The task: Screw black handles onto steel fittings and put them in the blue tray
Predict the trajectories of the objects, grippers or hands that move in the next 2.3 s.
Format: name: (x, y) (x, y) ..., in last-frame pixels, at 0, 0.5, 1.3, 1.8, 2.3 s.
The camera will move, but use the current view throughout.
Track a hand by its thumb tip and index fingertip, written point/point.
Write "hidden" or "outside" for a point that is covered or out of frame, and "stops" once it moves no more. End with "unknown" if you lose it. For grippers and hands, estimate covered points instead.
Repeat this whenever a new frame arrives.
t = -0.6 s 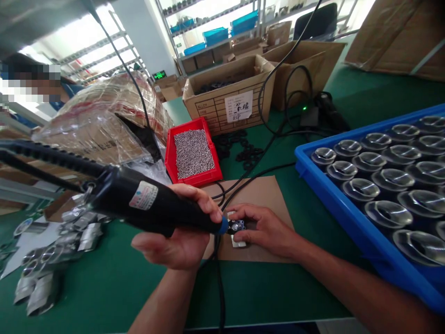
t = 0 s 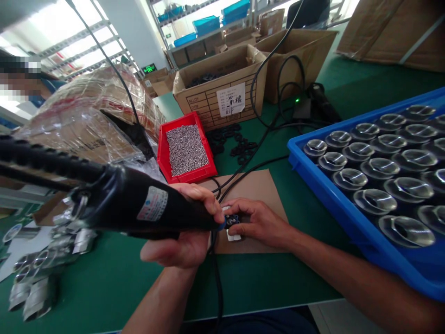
black electric screwdriver: (149, 207) (158, 214) (141, 208) (161, 200) (145, 207)
left hand: (132, 265)/(206, 199) (152, 263)/(209, 199) (100, 269)/(195, 192) (131, 257)/(205, 192) (103, 268)/(199, 193)

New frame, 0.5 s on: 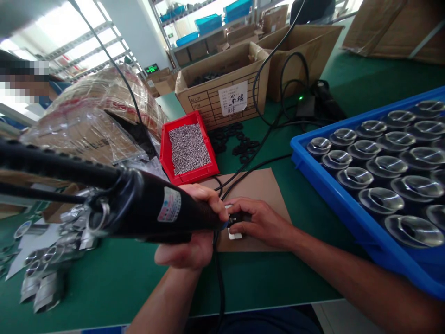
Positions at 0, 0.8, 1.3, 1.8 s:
black electric screwdriver: (160, 210) (144, 205) (162, 196) (147, 203)
left hand: (154, 256)/(210, 196) (105, 262)/(196, 190) (134, 251)/(206, 190) (108, 261)/(200, 190)

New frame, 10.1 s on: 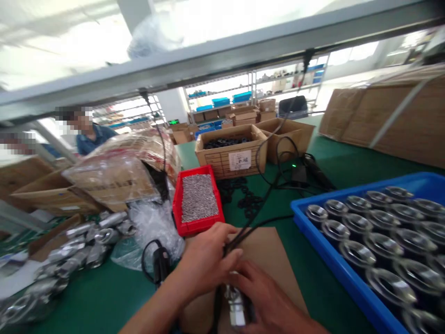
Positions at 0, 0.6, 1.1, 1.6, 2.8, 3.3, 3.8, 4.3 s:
steel valve fitting: (236, 304) (237, 297) (238, 292) (243, 293) (232, 297) (232, 297) (233, 296) (236, 299)
black handle: hidden hidden (232, 222) (240, 288) (233, 290) (234, 291) (236, 292) (233, 289)
left hand: (243, 251)/(245, 235) (255, 207)/(248, 202) (243, 233)/(239, 221) (236, 302)/(239, 282) (240, 309)/(238, 284) unknown

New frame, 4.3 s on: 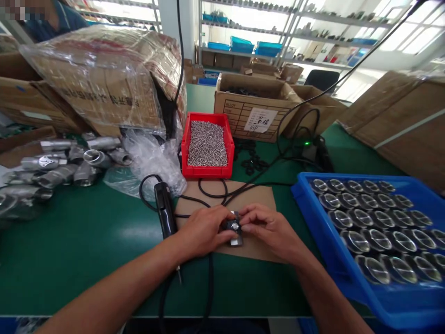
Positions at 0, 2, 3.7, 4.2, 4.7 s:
right hand: (245, 227)/(243, 227) (223, 176)/(223, 174) (204, 149)/(204, 153) (207, 153)/(210, 158) (240, 202)/(238, 203)

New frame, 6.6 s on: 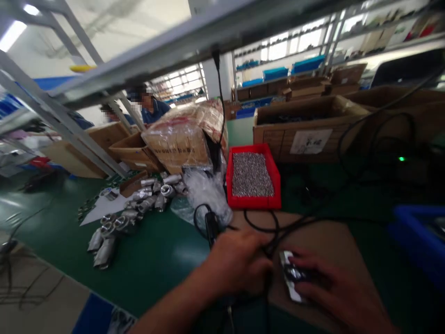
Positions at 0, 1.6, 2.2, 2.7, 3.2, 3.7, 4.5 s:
black electric screwdriver: (216, 246) hidden (316, 242) (353, 243) (358, 244) (348, 238) (365, 249)
steel valve fitting: (293, 276) (306, 283) (308, 283) (310, 287) stops
black handle: (297, 275) (306, 277) (309, 277) (309, 279) stops
right hand: (295, 286)/(289, 270) (300, 292)/(296, 270) (300, 289)/(296, 267) (301, 293)/(298, 271) (299, 291)/(296, 271) stops

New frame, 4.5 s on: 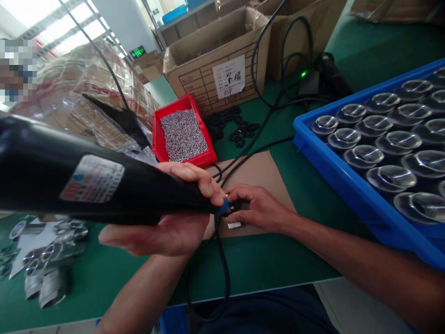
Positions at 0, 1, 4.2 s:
black electric screwdriver: (115, 184) (132, 195) outside

